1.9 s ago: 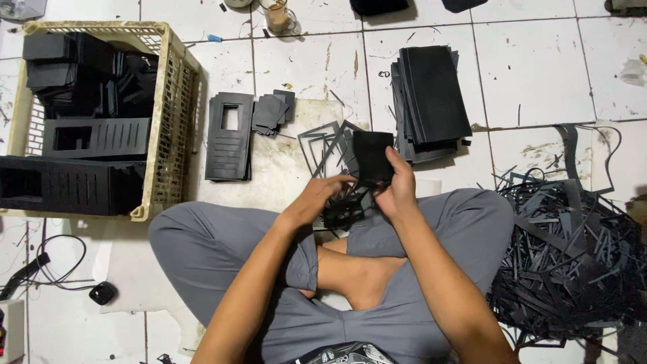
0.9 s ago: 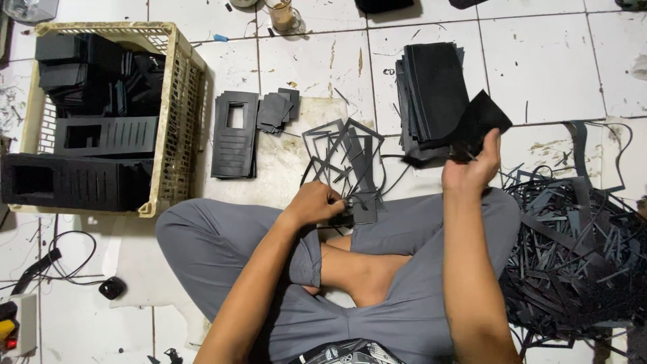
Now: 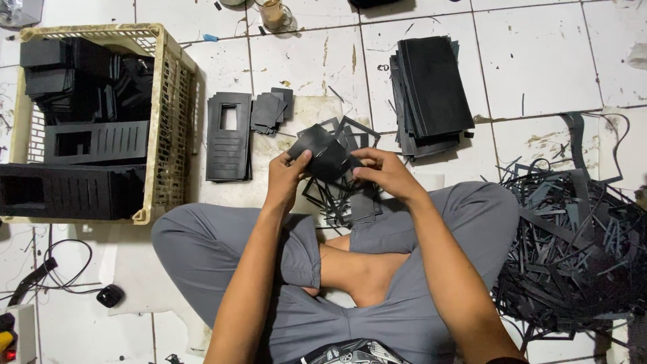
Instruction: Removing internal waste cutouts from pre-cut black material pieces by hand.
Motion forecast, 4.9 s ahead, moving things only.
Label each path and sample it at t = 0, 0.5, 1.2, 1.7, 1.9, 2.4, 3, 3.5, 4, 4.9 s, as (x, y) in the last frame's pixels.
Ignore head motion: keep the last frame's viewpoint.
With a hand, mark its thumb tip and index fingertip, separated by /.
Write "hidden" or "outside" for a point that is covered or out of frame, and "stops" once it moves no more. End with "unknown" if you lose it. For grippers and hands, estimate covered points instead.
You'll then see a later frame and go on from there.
black pre-cut slotted sheet: (326, 155) (364, 203) (338, 166) (336, 183) (336, 178) (333, 178) (334, 174) (335, 173) stops
left hand: (310, 151)/(310, 156) (333, 177)/(357, 168) (332, 163)/(337, 156) (330, 163)/(331, 170) (334, 167)/(333, 166) (331, 160)/(331, 163) (330, 163)/(329, 164) (336, 166)/(334, 171) (334, 167)/(331, 175) (331, 166)/(334, 164)
right hand: (356, 173)/(352, 154) (360, 190)/(358, 194) (358, 159)/(362, 151) (347, 177)/(340, 173) (344, 174)/(340, 171) (342, 175)/(342, 176) (341, 174)/(340, 170) (341, 174)/(340, 171) stops

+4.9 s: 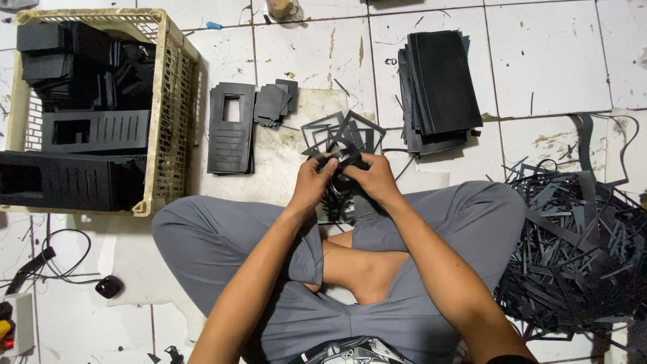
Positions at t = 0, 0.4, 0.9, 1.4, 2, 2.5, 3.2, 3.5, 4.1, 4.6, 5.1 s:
black pre-cut slotted sheet: (342, 164) (343, 165) (343, 164) (344, 167) (343, 158) (342, 162) (337, 154) (334, 154) (331, 153) stops
right hand: (347, 168)/(346, 170) (351, 165)/(348, 165) (351, 163)/(350, 158) (349, 168)/(350, 171) (352, 164)/(349, 161) (346, 166)/(347, 162) (350, 164)/(349, 161) (351, 170)/(351, 169) (349, 164)/(346, 163) (351, 167)/(348, 169) (351, 160)/(348, 157)

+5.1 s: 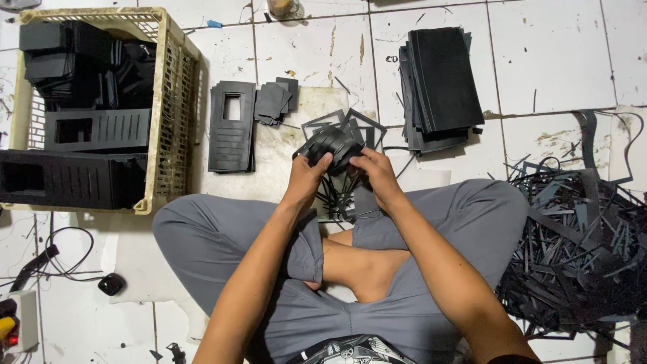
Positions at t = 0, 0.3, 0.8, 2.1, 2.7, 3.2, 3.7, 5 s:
black pre-cut slotted sheet: (333, 149) (331, 148) (337, 154) (333, 170) (332, 167) (325, 167) (333, 165) (332, 162)
left hand: (331, 155)/(330, 149) (336, 157)/(334, 147) (339, 162)/(331, 178) (310, 157)/(324, 150) (339, 182)/(329, 147) (333, 176)/(324, 144) (340, 178)/(334, 147) (338, 175)/(327, 142)
right hand: (353, 159)/(349, 156) (352, 159)/(350, 159) (357, 169)/(354, 139) (357, 172)/(359, 156) (349, 169)/(349, 165) (335, 191)/(337, 190) (348, 176)/(348, 178) (347, 172)/(345, 169)

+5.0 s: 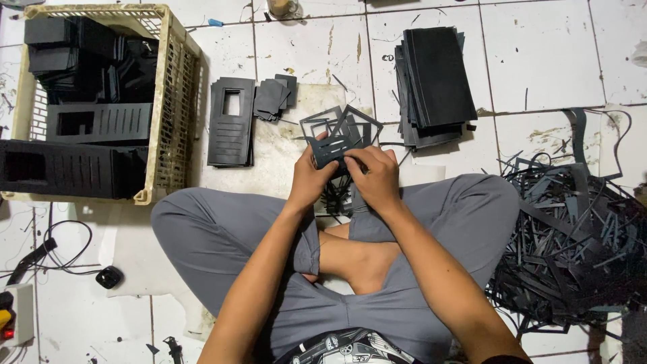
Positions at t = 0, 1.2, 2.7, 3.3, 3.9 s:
left hand: (338, 164)/(327, 132) (333, 157)/(333, 153) (328, 152)/(324, 143) (341, 160)/(336, 149) (333, 155)/(329, 150)
right hand: (347, 160)/(345, 156) (347, 184)/(344, 187) (360, 162)/(360, 156) (349, 160)/(348, 151) (344, 188)/(343, 189)

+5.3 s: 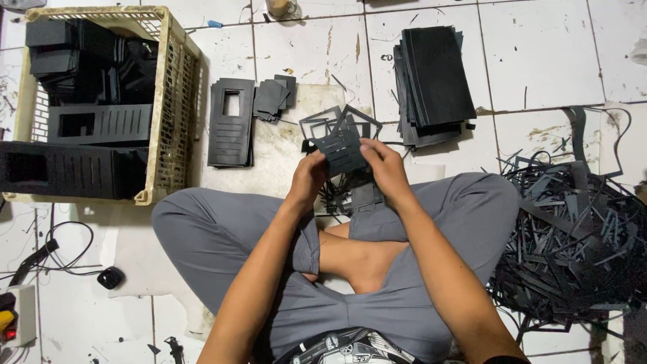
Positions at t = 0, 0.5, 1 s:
black pre-cut slotted sheet: (341, 154) (346, 161) (334, 175)
left hand: (322, 153)/(337, 142) (316, 151)/(316, 150) (306, 150)/(341, 168)
right hand: (365, 149)/(359, 142) (360, 155)/(357, 139) (352, 167)/(330, 177)

